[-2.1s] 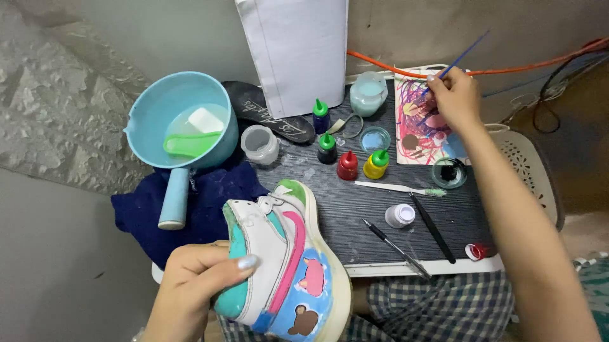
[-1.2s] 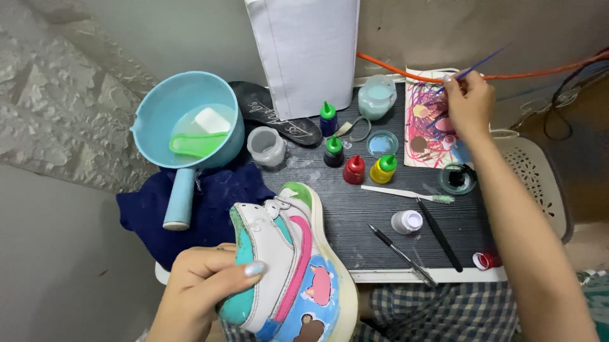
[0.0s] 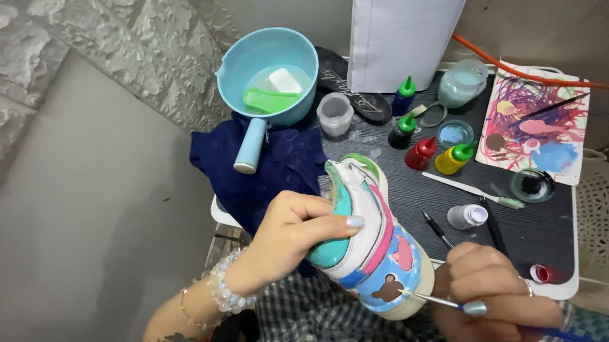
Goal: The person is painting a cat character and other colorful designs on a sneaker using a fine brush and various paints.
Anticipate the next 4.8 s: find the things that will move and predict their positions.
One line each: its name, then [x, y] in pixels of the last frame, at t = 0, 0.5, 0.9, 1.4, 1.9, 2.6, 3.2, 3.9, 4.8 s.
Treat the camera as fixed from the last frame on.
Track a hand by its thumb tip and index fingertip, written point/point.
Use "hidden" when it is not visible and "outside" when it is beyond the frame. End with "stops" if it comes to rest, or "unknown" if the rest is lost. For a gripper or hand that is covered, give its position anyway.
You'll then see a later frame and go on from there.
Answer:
blue fine paintbrush: [500, 316] [486, 317] [484, 313] [484, 309] [484, 306] [487, 302] [488, 305] [490, 309] [457, 328]
left hand: [360, 224]/[315, 247] [363, 227]/[303, 239] [360, 228]/[304, 242] [360, 228]/[300, 241] [361, 230]/[301, 241] [360, 230]/[298, 239] [362, 230]/[301, 239] [362, 230]/[301, 243] [368, 223]/[313, 241]
right hand: [509, 330]/[482, 301] [487, 321]/[473, 299] [485, 317]/[469, 299] [480, 305]/[469, 293] [479, 303]/[465, 295] [479, 299]/[466, 290] [480, 302]/[468, 294] [487, 309]/[472, 298] [427, 308]/[446, 321]

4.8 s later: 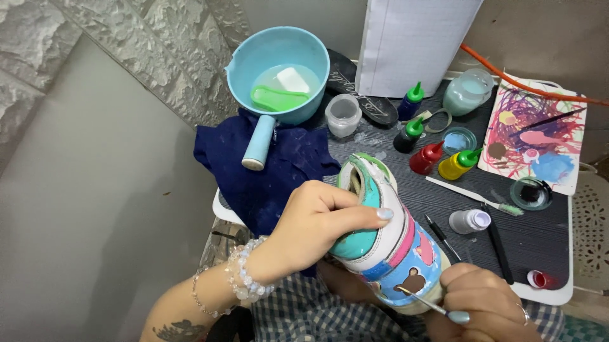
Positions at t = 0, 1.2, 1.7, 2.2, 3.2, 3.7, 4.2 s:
blue fine paintbrush: [468, 325] [470, 322] [464, 326] [458, 326] [466, 325] [465, 325] [505, 327]
right hand: [438, 306]/[456, 318] [485, 337]/[458, 309] [454, 319]/[456, 322] [436, 308]/[451, 322] [446, 312]/[461, 323] [461, 323]/[462, 326] [499, 298]/[491, 297]

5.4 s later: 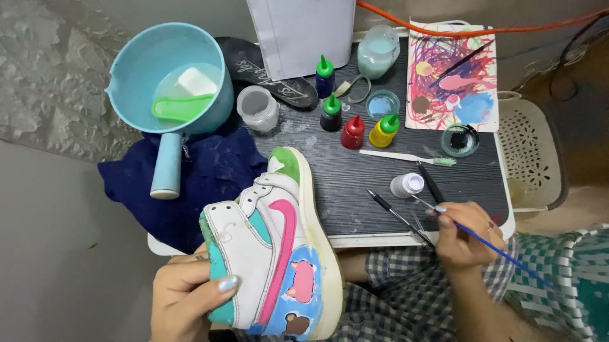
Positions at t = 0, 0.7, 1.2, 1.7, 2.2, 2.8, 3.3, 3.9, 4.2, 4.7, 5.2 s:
colorful painted sneaker: [276, 247] [277, 248] [276, 249] [276, 247] [276, 248] [275, 248] [275, 248] [273, 248] [276, 249] [275, 249] [274, 260]
blue fine paintbrush: [478, 237] [478, 231] [507, 198] [477, 245] [480, 244] [472, 244] [473, 240] [513, 214] [512, 212] [516, 184] [417, 302]
left hand: [237, 278]/[220, 305] [238, 276]/[231, 302] [237, 276]/[218, 306] [238, 276]/[224, 304] [238, 276]/[230, 303] [236, 274]/[214, 304] [235, 274]/[215, 305] [234, 276]/[222, 305] [235, 274]/[222, 303] [240, 275]/[226, 301] [256, 274]/[219, 304]
right hand: [446, 213]/[443, 212] [453, 211]/[450, 211] [490, 188]/[485, 201] [448, 220]/[449, 218] [455, 217]/[454, 216] [445, 215]/[446, 216] [443, 210]/[445, 213] [492, 202]/[487, 213] [495, 201]/[492, 213] [501, 181]/[498, 180] [370, 255]/[366, 250]

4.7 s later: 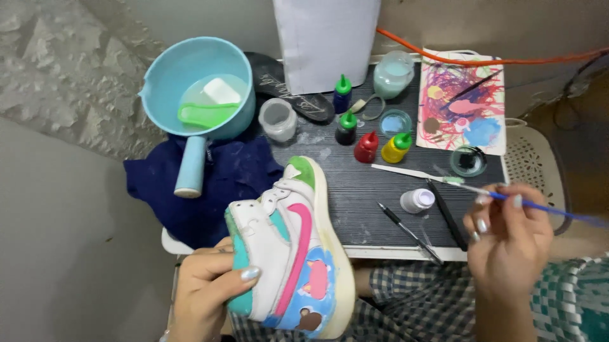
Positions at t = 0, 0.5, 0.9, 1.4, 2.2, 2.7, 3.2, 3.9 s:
colorful painted sneaker: [291, 249] [293, 256] [289, 260] [288, 263] [286, 262] [288, 261] stops
blue fine paintbrush: [523, 202] [422, 315] [398, 314] [394, 318] [397, 315] [393, 317] [394, 316] [401, 324]
left hand: [257, 271]/[242, 295] [276, 268]/[238, 295] [275, 268]/[239, 295] [275, 268]/[244, 297] [274, 268]/[246, 296] [275, 267]/[249, 295] [275, 268]/[244, 298] [287, 254]/[232, 283]
right hand: [509, 199]/[506, 197] [376, 266]/[373, 261] [407, 304]/[390, 287] [400, 322]/[392, 312] [407, 322]/[392, 303] [404, 322]/[389, 308] [402, 317]/[388, 305] [408, 304]/[421, 313]

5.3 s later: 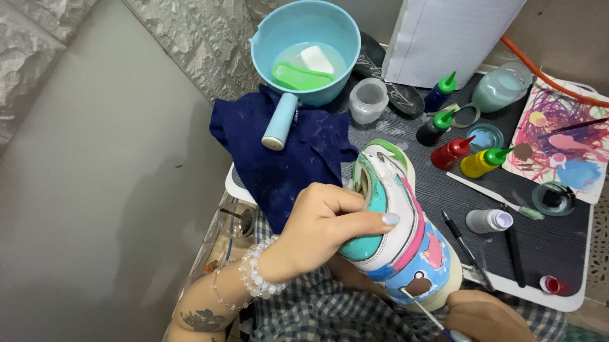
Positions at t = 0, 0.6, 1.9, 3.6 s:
left hand: [393, 223]/[333, 232] [393, 222]/[334, 232] [395, 223]/[338, 234] [376, 217]/[347, 231]
right hand: [451, 319]/[464, 332] [447, 325]/[460, 335] [440, 325]/[457, 333] [478, 325]/[474, 325]

